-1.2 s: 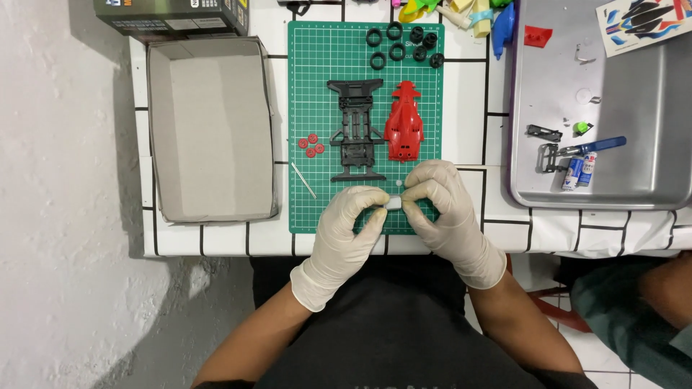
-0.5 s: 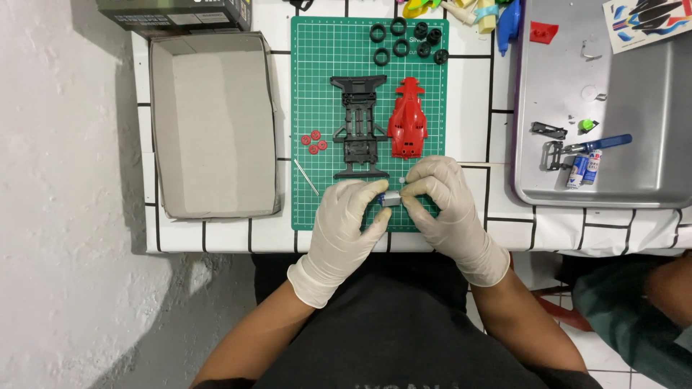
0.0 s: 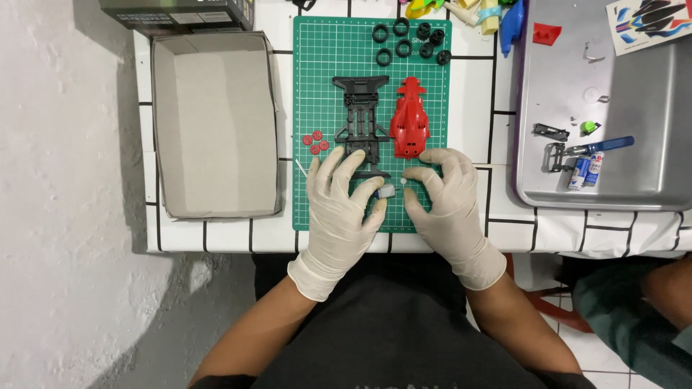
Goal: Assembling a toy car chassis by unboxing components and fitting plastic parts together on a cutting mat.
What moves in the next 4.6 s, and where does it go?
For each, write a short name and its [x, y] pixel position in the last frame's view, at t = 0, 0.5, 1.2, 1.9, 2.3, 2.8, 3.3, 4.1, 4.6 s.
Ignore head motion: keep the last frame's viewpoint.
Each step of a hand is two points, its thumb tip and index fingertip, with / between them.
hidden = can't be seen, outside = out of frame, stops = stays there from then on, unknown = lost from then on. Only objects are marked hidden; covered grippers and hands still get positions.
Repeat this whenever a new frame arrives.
small green gear: [589, 126] [589, 126] hidden hidden [535, 128] [394, 189] stops
small black plastic clip: [596, 126] [596, 126] [596, 126] [596, 126] [596, 126] [596, 126] [588, 130] [573, 137] [434, 190]
left hand: [381, 196]/[379, 181] [378, 195]/[379, 178] [380, 193]/[383, 178] [347, 195]/[352, 183] [356, 198]/[358, 184] [363, 201]/[365, 185] [360, 198]/[366, 185] [352, 195]/[357, 183] [351, 196]/[353, 187]
right hand: [409, 186]/[407, 175] [404, 183]/[405, 178] [595, 134]/[594, 128] [590, 120]/[595, 133] [544, 138]/[541, 128] [396, 190]/[403, 187] [564, 132]/[562, 126] [569, 150]/[583, 136] [437, 202]/[439, 196]

